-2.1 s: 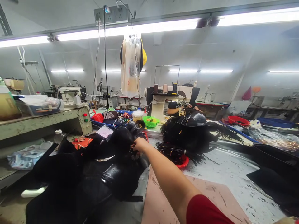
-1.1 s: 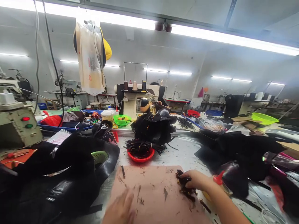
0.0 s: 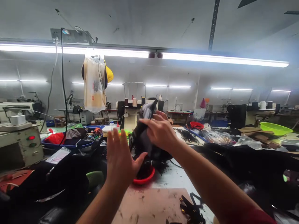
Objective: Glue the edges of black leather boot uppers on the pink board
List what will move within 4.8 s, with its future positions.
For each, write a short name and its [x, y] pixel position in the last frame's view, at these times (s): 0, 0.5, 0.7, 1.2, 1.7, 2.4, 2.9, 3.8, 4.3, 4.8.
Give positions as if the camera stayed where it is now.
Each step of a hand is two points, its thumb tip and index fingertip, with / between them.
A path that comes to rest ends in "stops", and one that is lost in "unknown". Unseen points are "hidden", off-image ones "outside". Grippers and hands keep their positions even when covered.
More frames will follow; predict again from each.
black leather boot upper: [146, 128] [142, 217] outside outside outside outside outside outside outside outside
single gold zipper pull with black tab: hidden hidden hidden hidden hidden hidden outside outside outside [179, 223]
left hand: [144, 153]/[124, 131] [118, 195]/[118, 182] outside outside outside outside outside outside outside outside
right hand: [147, 127]/[138, 120] outside/[185, 223] outside/[187, 218] outside outside outside outside [182, 216]/[177, 213] outside outside/[174, 219]

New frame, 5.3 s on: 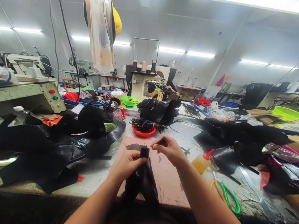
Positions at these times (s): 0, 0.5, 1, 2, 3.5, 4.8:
black leather boot upper: [142, 178] [142, 180] [142, 179] [141, 178] [139, 178] [134, 182]
single gold zipper pull with black tab: [158, 144] [149, 142] [147, 143] [145, 144] hidden hidden
left hand: [146, 159]/[146, 161] [147, 160]/[147, 163] [148, 161]/[148, 163] [147, 158]/[145, 163] [146, 163]/[145, 166] [134, 152]/[135, 164]
right hand: [153, 145]/[155, 145] [145, 147]/[146, 146] [142, 147]/[146, 146] [141, 150]/[144, 147] [141, 143]/[140, 143] [135, 170]/[132, 170]

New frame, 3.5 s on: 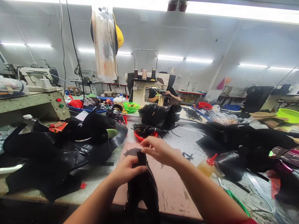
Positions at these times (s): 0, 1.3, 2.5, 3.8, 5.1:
black leather boot upper: [142, 184] [137, 188] [137, 187] [137, 175] [135, 177]
single gold zipper pull with black tab: hidden hidden [140, 162] hidden [134, 177]
left hand: [149, 169]/[148, 171] [137, 157]/[138, 169] [141, 160]/[137, 166] [141, 171]/[140, 181] [134, 172]/[138, 172]
right hand: [143, 149]/[142, 148] [138, 175]/[135, 175] [140, 170]/[134, 172] [145, 180]/[138, 180] [135, 183]/[137, 194]

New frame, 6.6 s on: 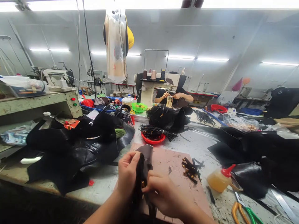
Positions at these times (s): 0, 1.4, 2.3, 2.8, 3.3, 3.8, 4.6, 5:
black leather boot upper: [144, 182] [145, 189] [148, 193] [149, 192] [148, 192] [149, 189] [146, 177] [147, 177]
single gold zipper pull with black tab: [143, 184] [150, 168] [152, 171] [152, 173] [150, 177] [150, 182] hidden hidden
left hand: [141, 154]/[142, 159] [150, 162]/[155, 162] [155, 181]/[155, 154] [153, 170]/[155, 163] [154, 168]/[148, 177] [153, 170]/[147, 181] [149, 191]/[150, 200] [150, 197]/[152, 203]
right hand: [149, 192]/[148, 200] [152, 175]/[147, 176] [155, 173]/[151, 175] [156, 176]/[151, 173] [154, 176]/[150, 173] [157, 186]/[151, 186] [156, 205]/[149, 206] [155, 205]/[154, 216]

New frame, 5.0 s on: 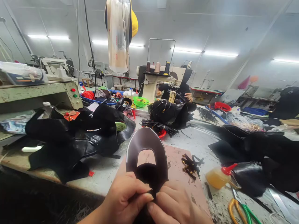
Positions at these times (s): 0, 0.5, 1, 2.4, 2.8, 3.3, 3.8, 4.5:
black leather boot upper: [147, 173] [148, 172] [147, 171] [146, 174] [150, 180] [148, 177] [148, 177] [144, 164]
single gold zipper pull with black tab: hidden hidden hidden [148, 171] hidden hidden hidden [151, 190]
left hand: [150, 193]/[151, 199] [150, 192]/[151, 198] [150, 194]/[151, 197] [140, 139]/[149, 145] [153, 155]/[153, 157] [151, 151]/[150, 155] [149, 149]/[148, 154] [147, 137]/[145, 141]
right hand: [155, 201]/[153, 211] [153, 202]/[148, 207] [156, 198]/[152, 212] [153, 176]/[148, 177] [153, 171]/[150, 169] [151, 169]/[147, 165] [151, 165]/[146, 163] [156, 196]/[150, 194]

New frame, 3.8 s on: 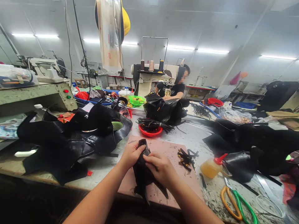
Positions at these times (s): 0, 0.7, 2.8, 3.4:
black leather boot upper: [145, 172] [141, 160] [160, 162] [152, 180]
single gold zipper pull with black tab: hidden [147, 183] [173, 139] [159, 164]
left hand: [145, 145]/[144, 151] [142, 134]/[141, 138] [144, 149]/[149, 143] [155, 160]/[153, 161]
right hand: [147, 160]/[142, 159] [152, 188]/[146, 187] [178, 146]/[174, 147] [166, 169]/[160, 157]

